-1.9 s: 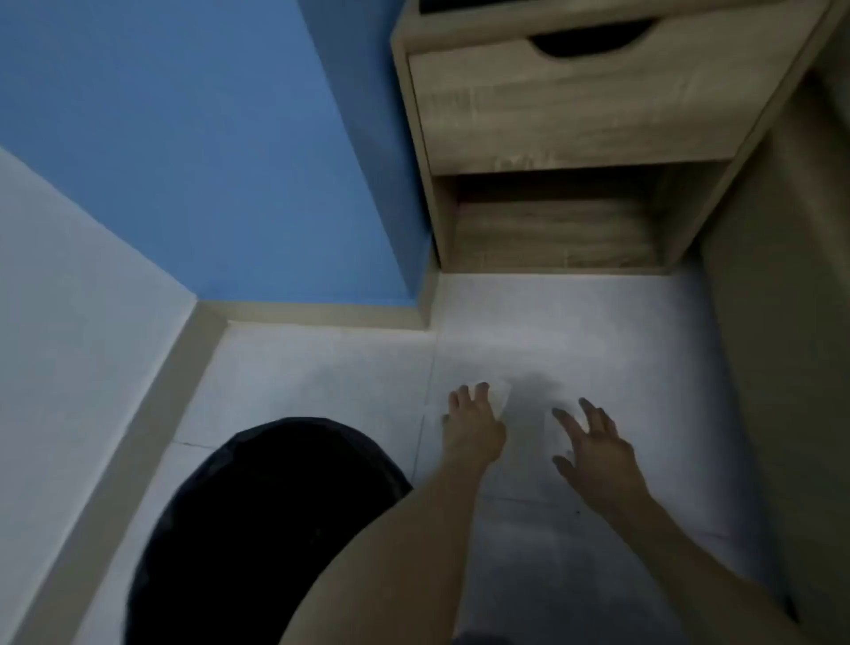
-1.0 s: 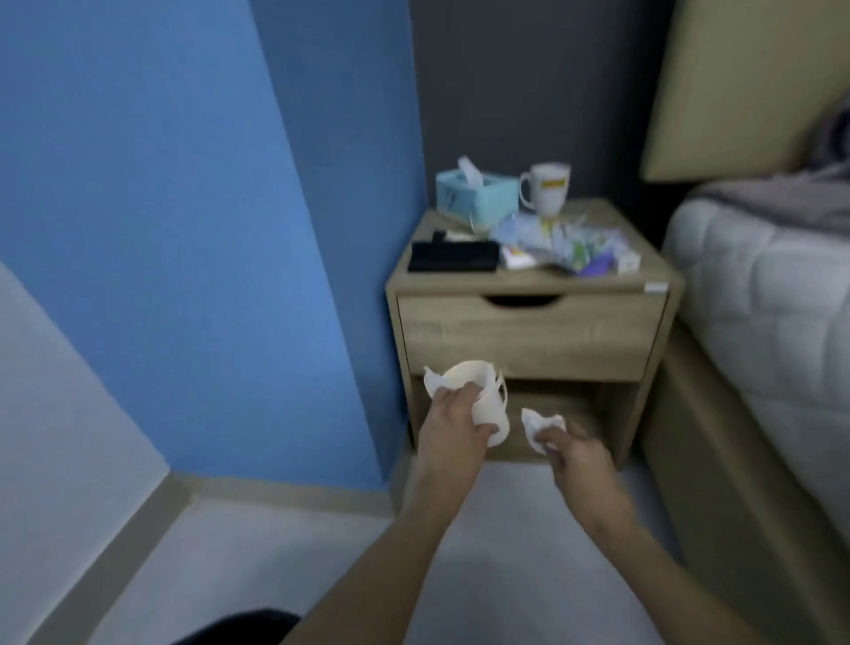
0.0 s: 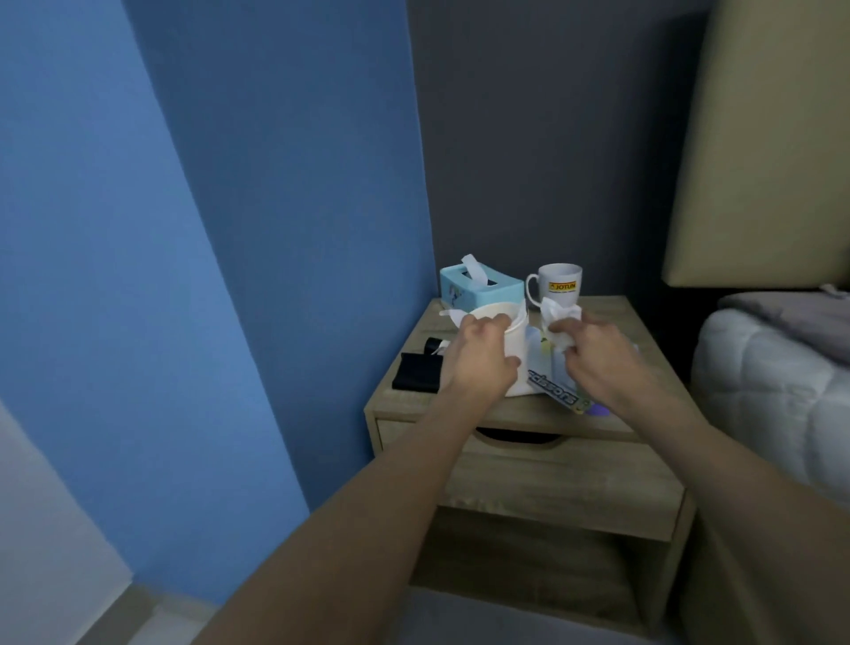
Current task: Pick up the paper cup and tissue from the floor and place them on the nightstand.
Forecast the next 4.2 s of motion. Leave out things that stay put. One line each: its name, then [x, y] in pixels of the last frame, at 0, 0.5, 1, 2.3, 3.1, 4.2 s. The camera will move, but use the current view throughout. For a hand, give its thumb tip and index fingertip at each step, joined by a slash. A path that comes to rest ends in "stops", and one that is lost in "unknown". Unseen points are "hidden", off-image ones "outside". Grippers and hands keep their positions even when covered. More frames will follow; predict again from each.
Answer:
white paper cup with tissue inside: [502, 343] [501, 341] [512, 342] [518, 367] [508, 376] [507, 366]
crumpled white tissue: [559, 318] [541, 321] [555, 322] [561, 331] stops
left hand: [517, 354]/[506, 318] [513, 357]/[503, 329] [511, 352]/[514, 322] [527, 391]/[517, 338] [493, 405]/[494, 340] [486, 329]/[480, 290]
right hand: [576, 347]/[553, 322] [546, 343]/[532, 327] [545, 354]/[542, 336] [539, 364]/[544, 335] [533, 401]/[521, 339] [556, 322]/[529, 289]

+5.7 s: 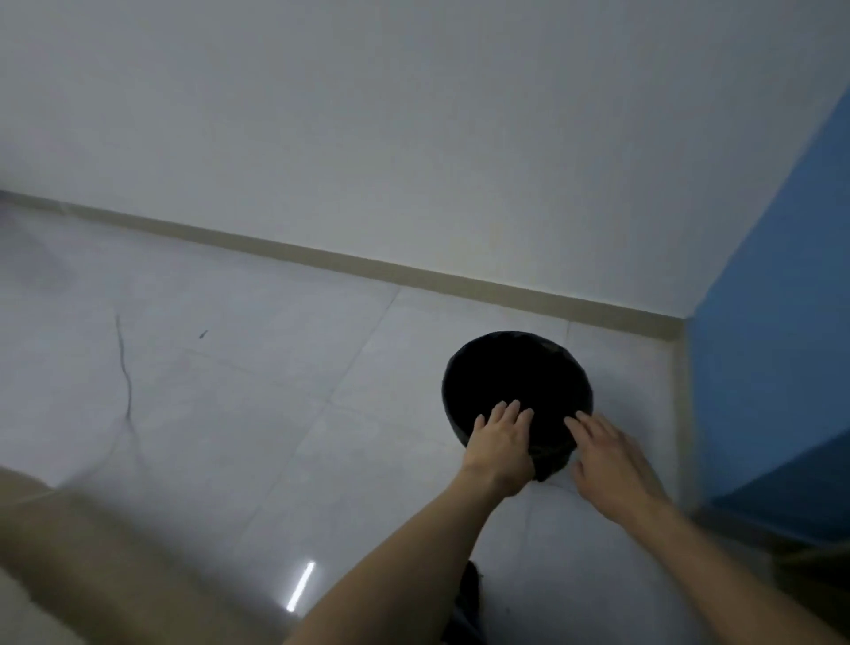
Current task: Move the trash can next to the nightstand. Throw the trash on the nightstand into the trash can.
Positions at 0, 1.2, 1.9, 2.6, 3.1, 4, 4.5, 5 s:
trash can with black liner: [517, 396] [607, 530] [667, 611] [726, 624] stops
left hand: [529, 450]/[530, 399] outside outside outside outside outside outside outside
right hand: [574, 452]/[570, 405] outside outside outside outside outside outside unknown

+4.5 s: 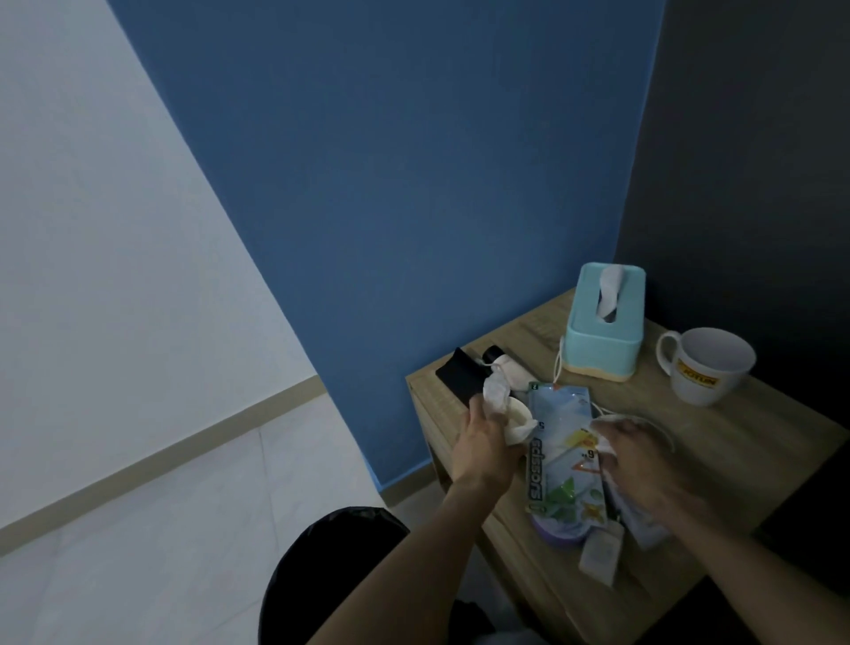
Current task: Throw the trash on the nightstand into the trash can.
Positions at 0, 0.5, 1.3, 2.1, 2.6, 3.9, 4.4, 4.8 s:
white paper cup with tissue inside: [513, 420] [505, 401] [350, 579] [369, 623] [362, 594] stops
crumpled white tissue: [604, 434] [639, 421] [364, 565] [388, 630] hidden hidden [388, 618] [388, 618]
colorful scissors package: [564, 453] [564, 453] [564, 453] [564, 453] [564, 453] [535, 409] [407, 549] [396, 610]
left hand: [525, 442]/[502, 403] [520, 432]/[495, 414] [330, 602]/[294, 580] outside/[320, 609] [445, 467]/[451, 445] [462, 451]/[454, 409] outside/[305, 632] outside
right hand: [605, 451]/[593, 418] [654, 422]/[650, 415] [354, 579]/[342, 559] [365, 643]/[364, 610] [441, 450]/[434, 431] [527, 410]/[535, 373] [377, 562]/[367, 524] [353, 609]/[358, 581]

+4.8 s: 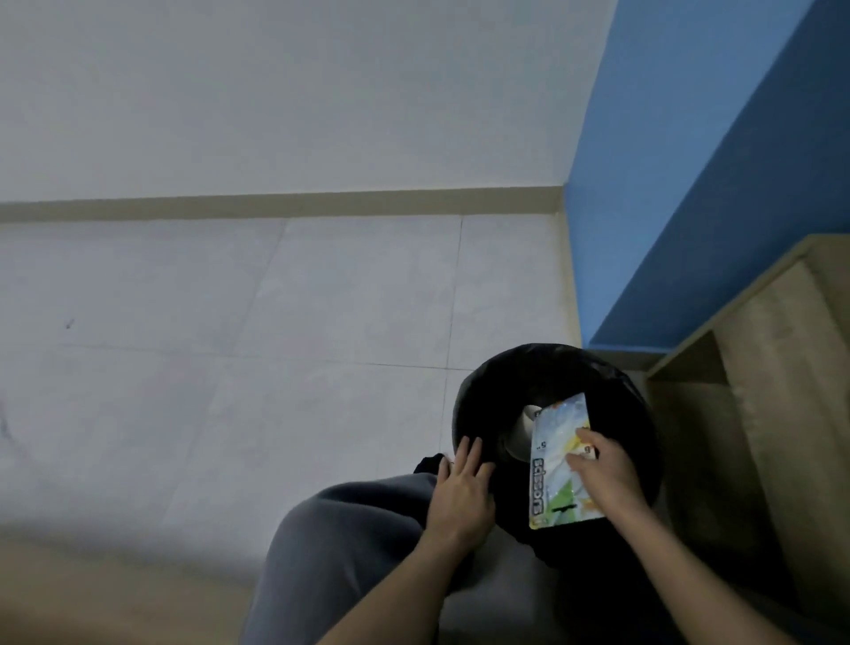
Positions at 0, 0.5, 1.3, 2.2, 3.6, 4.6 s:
trash can with black liner: [558, 442] [558, 442] [558, 442] [558, 442] [542, 405] [523, 233]
colorful scissors package: [563, 463] [535, 452] [514, 253] stops
left hand: [489, 483]/[491, 452] [499, 481]/[500, 448] outside outside [521, 484]/[513, 430] [503, 288]/[519, 261]
right hand: [572, 454]/[578, 429] [564, 457]/[583, 432] outside outside [533, 487]/[534, 448] [542, 289]/[535, 259]

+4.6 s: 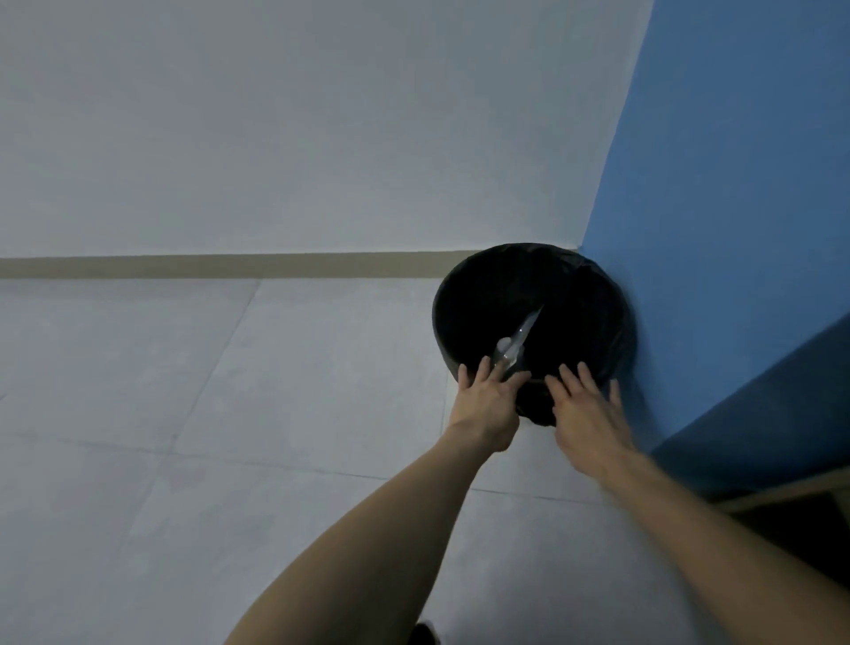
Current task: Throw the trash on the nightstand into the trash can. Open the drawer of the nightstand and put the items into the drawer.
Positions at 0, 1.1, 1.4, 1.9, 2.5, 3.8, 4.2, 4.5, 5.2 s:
left hand: [508, 405]/[528, 364] outside outside outside outside outside unknown

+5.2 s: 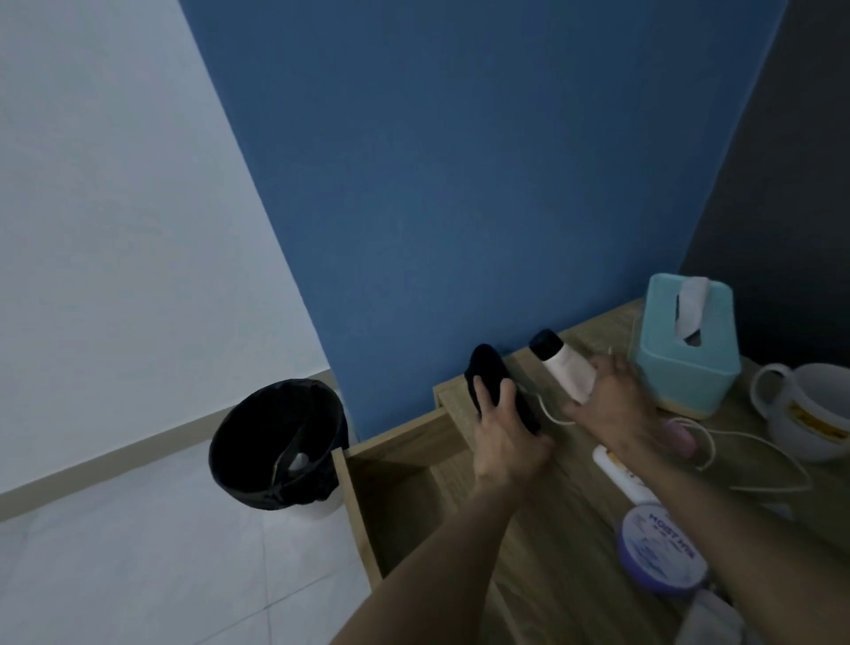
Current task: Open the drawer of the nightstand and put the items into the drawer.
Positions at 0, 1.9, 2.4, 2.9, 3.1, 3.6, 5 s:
flat black pouch: [498, 386] [388, 513] [417, 545] stops
white tube with black cap: [568, 368] hidden [468, 550] stops
round purple jar: [661, 548] [661, 548] [674, 547] [649, 533] [619, 528] [600, 521] [435, 551]
translucent white plastic packet: [805, 635] [805, 635] [805, 635] [838, 635] [847, 639] outside outside
left hand: [540, 433]/[522, 394] [425, 529]/[410, 543] [722, 607]/[654, 500] [698, 583]/[638, 484] [654, 578]/[608, 482] [629, 566]/[594, 473] [447, 577]/[431, 525]

